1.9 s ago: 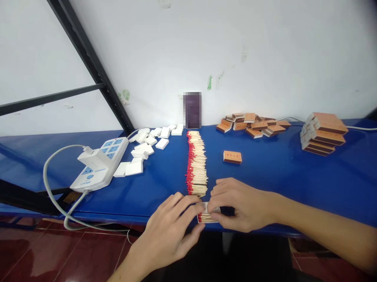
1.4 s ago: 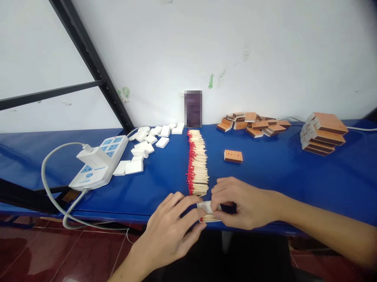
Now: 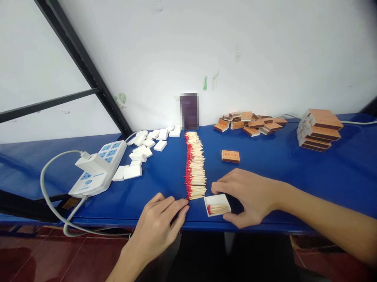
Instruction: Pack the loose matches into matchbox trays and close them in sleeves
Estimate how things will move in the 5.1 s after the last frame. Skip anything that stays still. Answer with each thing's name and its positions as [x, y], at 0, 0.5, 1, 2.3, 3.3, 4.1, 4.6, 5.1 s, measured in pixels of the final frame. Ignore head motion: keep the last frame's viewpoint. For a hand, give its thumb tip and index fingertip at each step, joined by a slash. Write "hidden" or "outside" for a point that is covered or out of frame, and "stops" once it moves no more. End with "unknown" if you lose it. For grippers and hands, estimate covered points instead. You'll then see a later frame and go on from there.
right hand: [227, 217]/[223, 202] [217, 211]/[207, 199] [219, 221]/[206, 209] [223, 218]/[197, 202] [222, 219]/[198, 206] [223, 220]/[196, 201] [221, 219]/[196, 200] [220, 217]/[198, 201]

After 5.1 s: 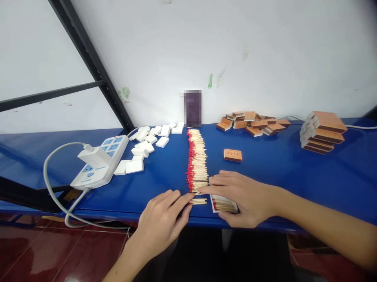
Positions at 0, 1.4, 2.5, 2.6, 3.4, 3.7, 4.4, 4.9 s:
left hand: [188, 205]/[194, 195] [190, 206]/[193, 194] [189, 212]/[188, 208] [189, 213]/[189, 212] [189, 211]/[191, 199] stops
right hand: [221, 213]/[199, 197] [223, 217]/[201, 205] [223, 216]/[199, 204] [223, 216]/[199, 205] [224, 217]/[199, 203] [225, 217]/[199, 203] [225, 222]/[195, 208] [224, 220]/[197, 207]

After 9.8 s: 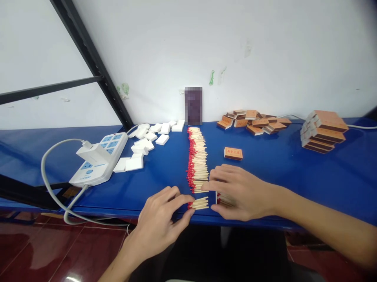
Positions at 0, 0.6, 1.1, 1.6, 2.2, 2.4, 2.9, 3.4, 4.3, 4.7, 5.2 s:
white matchbox tray: [227, 200] hidden hidden hidden hidden hidden hidden [229, 205] stops
small bunch of red-tipped matches: [199, 204] [195, 205] [195, 205] [195, 203] [190, 201] [190, 201] [189, 199] [229, 197] [227, 207] stops
left hand: [191, 208]/[194, 203] [190, 209]/[195, 204] [190, 210]/[195, 205] [191, 205]/[187, 211] [185, 203]/[182, 207] [181, 203]/[182, 210] [181, 202]/[181, 206] [213, 200]/[218, 202] [218, 214]/[219, 202] [224, 221]/[233, 212] [221, 216]/[222, 209]
right hand: [213, 207]/[202, 193] [200, 204]/[203, 203] [203, 205]/[204, 205] [204, 201]/[203, 204] [201, 200]/[202, 204] [200, 199]/[201, 202] [200, 196]/[200, 201] [229, 201]/[241, 208] [229, 204]/[236, 212] [227, 205]/[232, 208] [227, 202]/[231, 198]

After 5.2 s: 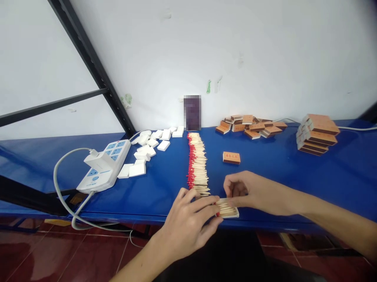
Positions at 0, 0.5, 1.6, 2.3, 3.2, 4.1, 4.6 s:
small bunch of red-tipped matches: hidden hidden [201, 194] [202, 201] stops
left hand: [220, 218]/[222, 212] [201, 205]/[200, 210] [194, 207]/[198, 196] [193, 207]/[198, 201] stops
right hand: [226, 205]/[230, 201] [222, 192]/[223, 193] [214, 205]/[207, 201] [217, 213]/[203, 202] [217, 215]/[201, 203] [217, 214]/[203, 203] [217, 215]/[205, 204]

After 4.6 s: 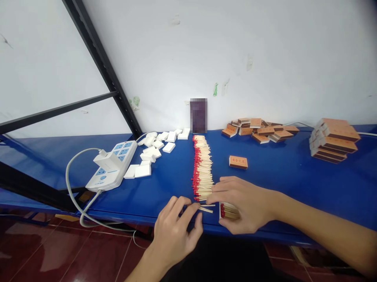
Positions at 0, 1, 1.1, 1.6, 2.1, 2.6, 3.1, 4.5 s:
left hand: [197, 212]/[201, 207] [193, 205]/[199, 206] [193, 206]/[200, 206] [190, 207]/[199, 204] [190, 206]/[199, 199] [189, 208]/[199, 200] [188, 209]/[200, 201] [189, 207]/[198, 197]
right hand: [223, 221]/[210, 208] [225, 222]/[219, 214] [224, 220]/[215, 211] [222, 219]/[207, 205] [222, 217]/[205, 202] [221, 219]/[205, 204] [223, 220]/[207, 207] [222, 218]/[204, 203]

